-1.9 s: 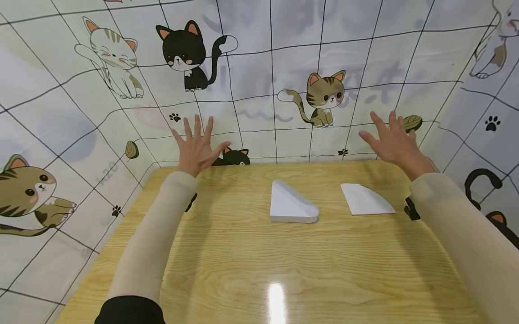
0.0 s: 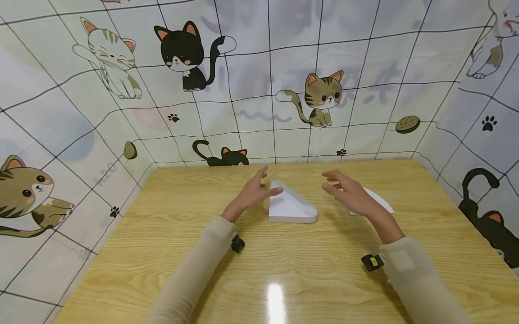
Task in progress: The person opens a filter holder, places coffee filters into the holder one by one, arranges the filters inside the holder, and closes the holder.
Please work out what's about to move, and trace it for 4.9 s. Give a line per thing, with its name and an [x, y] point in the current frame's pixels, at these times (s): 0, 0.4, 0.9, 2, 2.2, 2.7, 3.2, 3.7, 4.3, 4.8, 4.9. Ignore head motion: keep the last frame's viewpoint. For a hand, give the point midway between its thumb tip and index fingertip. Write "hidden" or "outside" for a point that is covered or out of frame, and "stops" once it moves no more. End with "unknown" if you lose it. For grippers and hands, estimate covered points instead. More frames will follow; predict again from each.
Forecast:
left hand: [278, 176] [281, 186] [282, 189] [282, 182] [282, 182] [281, 183] [281, 184] [280, 191] [280, 203] [282, 211] [282, 211]
right hand: [326, 179] [325, 181] [326, 181] [325, 181] [325, 181] [325, 182] [325, 183] [324, 182] [321, 183] [316, 185] [316, 186]

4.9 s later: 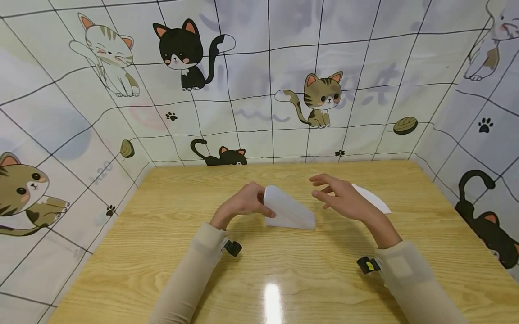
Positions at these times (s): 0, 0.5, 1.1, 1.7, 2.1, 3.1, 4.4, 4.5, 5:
right hand: [313, 186] [306, 193] [295, 204] stops

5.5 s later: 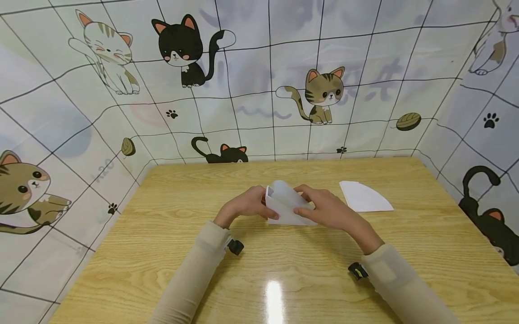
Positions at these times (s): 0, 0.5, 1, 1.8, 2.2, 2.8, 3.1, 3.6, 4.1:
right hand: [296, 202] [299, 200] [300, 200] [303, 199] [304, 198] [305, 197] stops

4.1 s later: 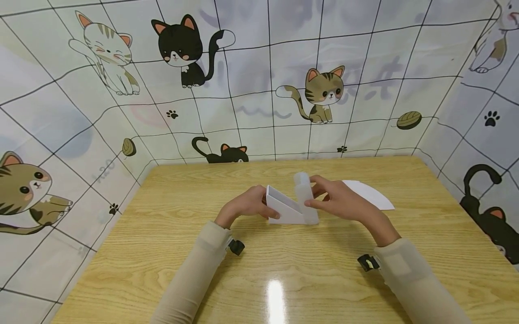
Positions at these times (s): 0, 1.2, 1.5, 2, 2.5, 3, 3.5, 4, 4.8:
right hand: [307, 195] [311, 196] [312, 196] [313, 195] [314, 195] [315, 194] [317, 193] stops

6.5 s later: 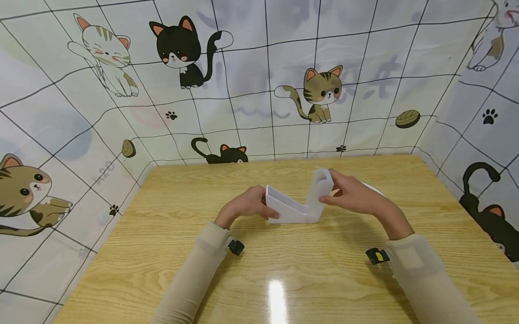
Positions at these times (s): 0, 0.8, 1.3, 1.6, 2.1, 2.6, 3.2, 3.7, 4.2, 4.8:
right hand: [322, 191] [325, 191] [327, 190] [328, 189] [329, 190] [331, 190] [333, 190] [336, 190] [337, 191] [340, 192]

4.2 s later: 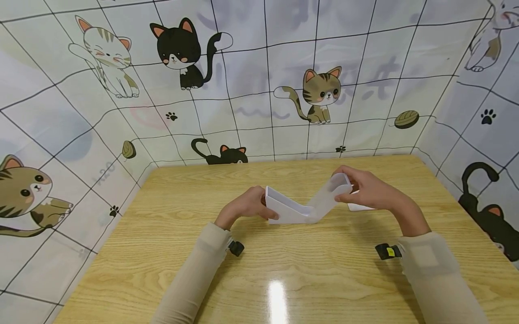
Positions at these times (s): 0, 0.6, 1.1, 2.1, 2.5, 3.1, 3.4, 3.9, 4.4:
right hand: [337, 191] [339, 192] [341, 192] [344, 193] [346, 193] [345, 193] [353, 186] [378, 186] [386, 188]

